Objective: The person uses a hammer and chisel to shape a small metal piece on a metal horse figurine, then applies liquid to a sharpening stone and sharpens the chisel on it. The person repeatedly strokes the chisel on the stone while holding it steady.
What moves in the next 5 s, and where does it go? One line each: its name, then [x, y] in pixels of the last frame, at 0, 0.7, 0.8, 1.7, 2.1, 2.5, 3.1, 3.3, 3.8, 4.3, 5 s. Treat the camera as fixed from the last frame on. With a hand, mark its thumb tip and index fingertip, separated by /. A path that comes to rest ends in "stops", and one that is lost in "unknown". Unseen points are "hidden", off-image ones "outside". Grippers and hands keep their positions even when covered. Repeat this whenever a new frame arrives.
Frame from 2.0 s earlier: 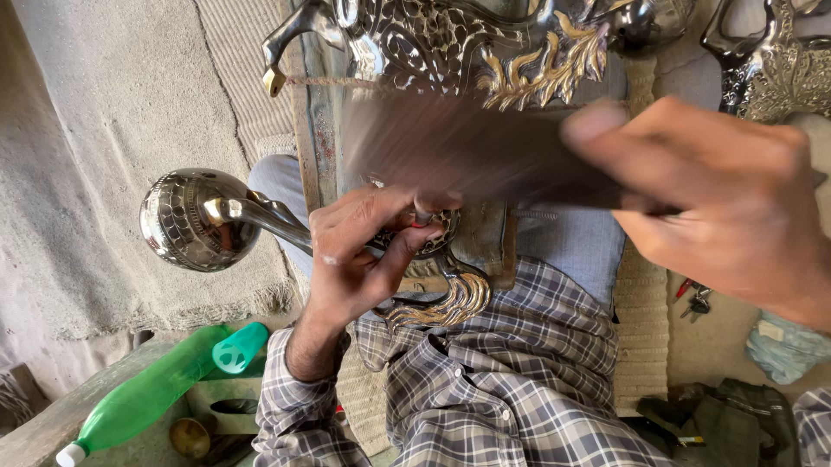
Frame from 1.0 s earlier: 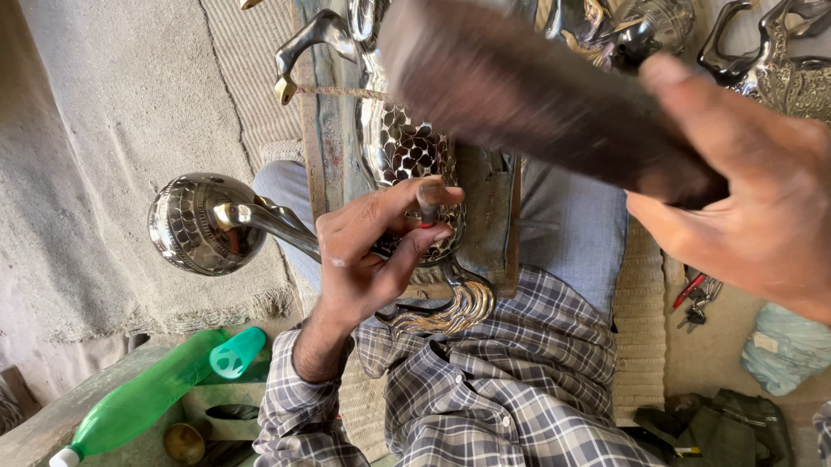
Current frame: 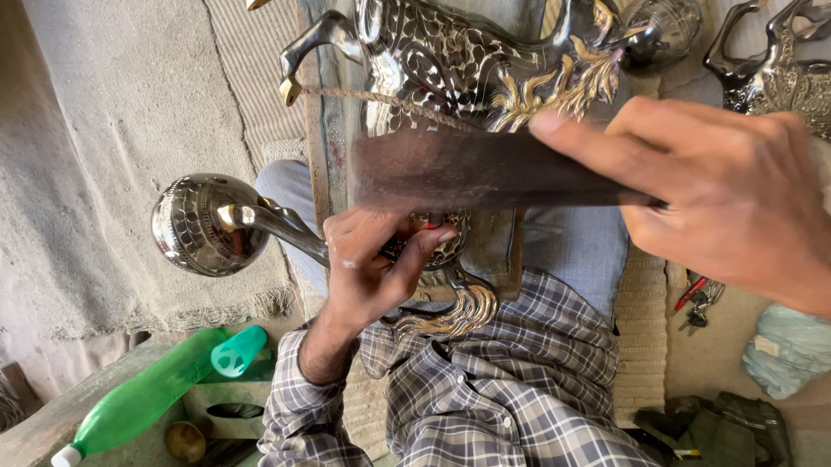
dark wooden mallet block: [500, 170] [563, 87] [536, 147] [734, 242] [754, 235] [685, 243] [627, 225] [633, 227] [643, 228] [739, 225] [632, 213]
small metal chisel with red band: [432, 222] [439, 211] [440, 210] [484, 196] [518, 234] [515, 242] [509, 240] [512, 245] [516, 246] [518, 240] [516, 235]
left hand: [447, 229]/[440, 193] [450, 226]/[445, 177] [448, 227]/[451, 179] [478, 231]/[493, 162] [497, 251]/[551, 220] [488, 263]/[551, 229] [488, 260]/[546, 229] [490, 264]/[551, 231] [487, 263]/[547, 236] [488, 253]/[540, 227] [488, 244]/[545, 222]
right hand: [633, 178]/[557, 125] [618, 190]/[595, 77] [635, 185]/[596, 99] [610, 246]/[716, 200] [630, 275]/[719, 250] [646, 274]/[715, 269] [651, 251]/[698, 248] [646, 253]/[720, 239] [647, 255]/[676, 232] [650, 251]/[732, 217] [620, 256]/[684, 230]

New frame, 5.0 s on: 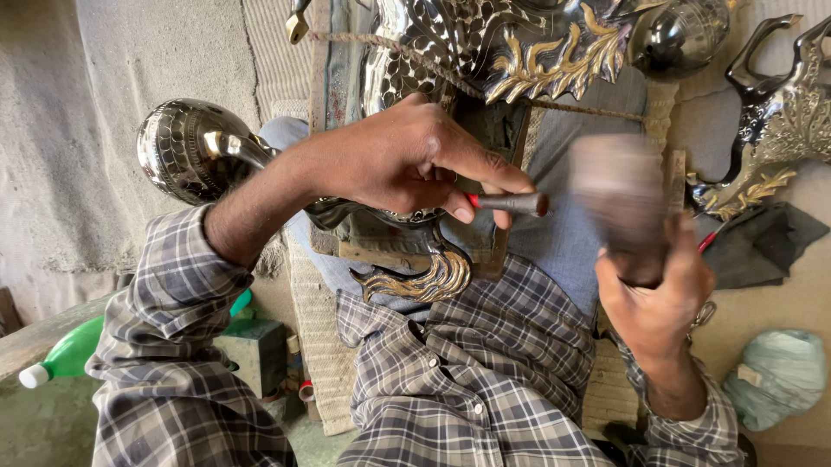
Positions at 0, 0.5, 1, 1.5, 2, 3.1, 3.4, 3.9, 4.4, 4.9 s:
dark wooden mallet block: [626, 208] [671, 205] [588, 205] [695, 204] [595, 186] [588, 192] [646, 180] [649, 196] [594, 201] [550, 190]
small metal chisel with red band: [500, 202] [514, 197] [512, 208] [512, 190] [512, 186] [508, 194] [509, 196] [430, 165] [449, 182] [440, 194]
left hand: [471, 211]/[530, 191] [487, 211]/[544, 182] [483, 215]/[537, 195] [487, 201]/[532, 169] [483, 206]/[535, 174] [480, 211]/[532, 185] [480, 211]/[529, 186] [434, 191]/[435, 133] [446, 200]/[457, 156] [447, 204]/[463, 168]
right hand: [609, 254]/[673, 227] [568, 250]/[605, 233] [564, 267]/[609, 238] [568, 267]/[669, 233] [564, 257]/[632, 206] [569, 258]/[626, 205] [565, 261]/[636, 200] [569, 240]/[620, 215] [585, 252]/[662, 201] [628, 238]/[635, 198]

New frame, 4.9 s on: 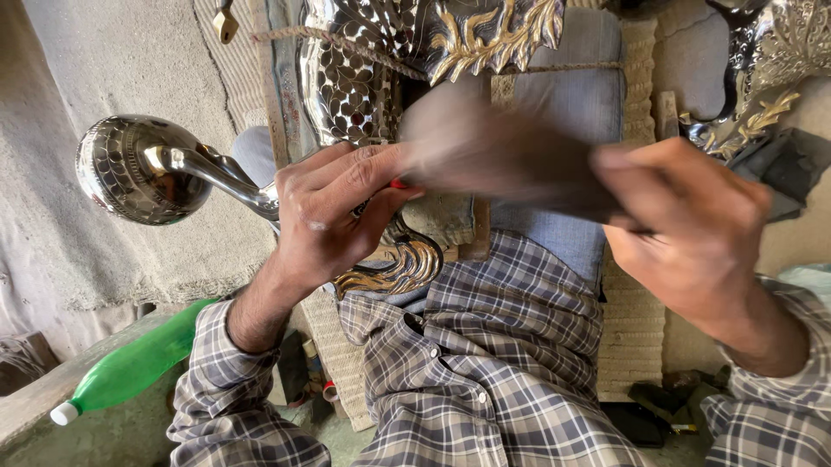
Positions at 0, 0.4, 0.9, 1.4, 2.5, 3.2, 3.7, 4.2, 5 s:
dark wooden mallet block: [519, 158] [515, 160] [608, 108] [544, 145] [560, 130] [735, 93] [532, 137] [581, 55] [559, 37]
small metal chisel with red band: [401, 182] [404, 181] [427, 171] [421, 173] [373, 149] [410, 157] [401, 157] [404, 154] [406, 149]
left hand: [413, 190]/[416, 150] [422, 187]/[427, 152] [411, 182]/[427, 143] [415, 186]/[430, 148] [378, 159]/[374, 125] [407, 177]/[414, 123] [411, 168]/[413, 124] [403, 174]/[399, 124] [404, 172]/[402, 115]
right hand: [612, 195]/[604, 152] [604, 183]/[596, 145] [599, 179]/[639, 109] [602, 179]/[625, 113] [591, 186]/[617, 116] [608, 172]/[729, 73] [597, 181]/[602, 103] [585, 165]/[590, 53] [592, 145]/[608, 10]

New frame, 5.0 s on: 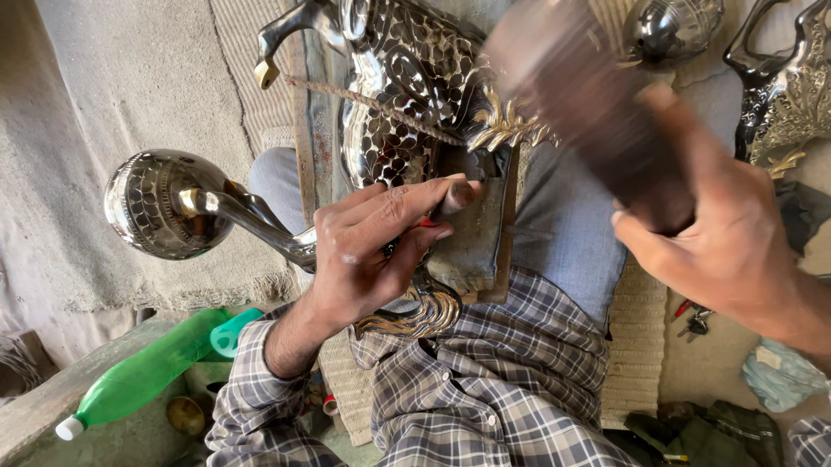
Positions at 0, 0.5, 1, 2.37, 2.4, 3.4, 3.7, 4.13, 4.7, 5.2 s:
dark wooden mallet block: [597, 117] [576, 151] [629, 161] [714, 221] [710, 221] [567, 209] [708, 226] [570, 187] [557, 195] [678, 162]
small metal chisel with red band: [443, 210] [447, 211] [351, 203] [446, 180] [446, 182] [453, 203] [454, 193] [454, 193] [451, 198] [454, 199]
left hand: [437, 228]/[444, 183] [444, 229]/[454, 185] [372, 208]/[372, 197] [428, 204]/[459, 147] [431, 207]/[466, 153] [428, 224]/[475, 190] [430, 224]/[473, 176] [430, 218]/[475, 172] [432, 218]/[476, 182] [427, 217]/[470, 187]
right hand: [619, 213]/[651, 107] [626, 214]/[644, 118] [620, 228]/[654, 156] [590, 262]/[650, 234] [590, 262]/[649, 234] [570, 253]/[608, 211] [588, 250]/[673, 220] [583, 237]/[640, 176] [598, 232]/[652, 170] [582, 234]/[634, 190]

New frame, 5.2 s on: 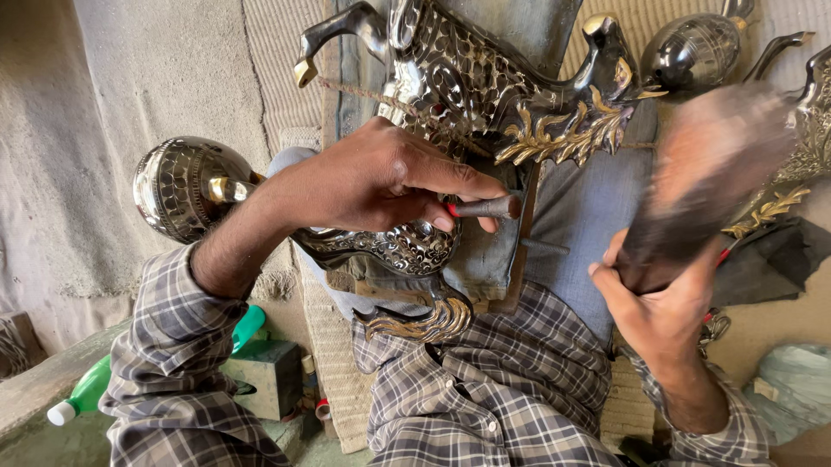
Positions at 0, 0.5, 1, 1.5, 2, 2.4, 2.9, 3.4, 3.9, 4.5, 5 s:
dark wooden mallet block: [695, 188] [675, 239] [598, 232] [688, 221] [581, 225] [639, 221] [598, 230] [686, 240] [765, 316] [765, 324] [752, 227]
small metal chisel with red band: [479, 208] [483, 220] [488, 224] [488, 216] [480, 219] [485, 222] [485, 224] [486, 217] [487, 237] [492, 231] [494, 228]
left hand: [450, 223]/[496, 196] [461, 239]/[508, 215] [462, 241]/[515, 216] [463, 238]/[506, 203] [455, 234]/[502, 208] [452, 236]/[501, 208] [446, 216]/[505, 214] [472, 239]/[514, 207] [457, 230]/[508, 226] [470, 239]/[509, 218] [464, 235]/[505, 211]
right hand: [596, 251]/[651, 212] [597, 272]/[689, 244] [589, 270]/[651, 239] [598, 264]/[635, 238] [614, 251]/[661, 221] [625, 253]/[673, 222] [619, 252]/[656, 225] [589, 266]/[629, 241] [654, 286]/[765, 294] [676, 295]/outside [656, 262]/[744, 231]

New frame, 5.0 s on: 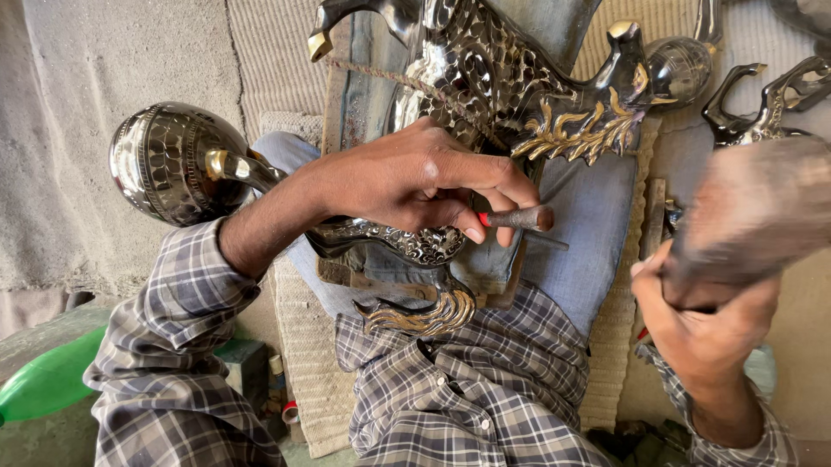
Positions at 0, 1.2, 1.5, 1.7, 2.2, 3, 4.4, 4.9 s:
dark wooden mallet block: [743, 227] [608, 233] [746, 216] [743, 229] [656, 207] [642, 242] [555, 230] [640, 211]
small metal chisel with red band: [512, 219] [498, 222] [505, 225] [502, 228] [459, 197] [520, 222] [520, 224] [529, 223]
left hand: [478, 226]/[527, 203] [449, 208]/[512, 209] [465, 216]/[518, 212] [457, 215]/[517, 213] [457, 222]/[466, 172] [491, 221]/[530, 203] [501, 234]/[543, 205] [507, 237]/[553, 200]
right hand: [648, 260]/[743, 229] [678, 254]/[685, 224] [658, 254]/[714, 221] [654, 253]/[684, 233] [570, 253]/[603, 236] [571, 294]/[611, 281] [570, 287]/[609, 246] [578, 281]/[644, 225]

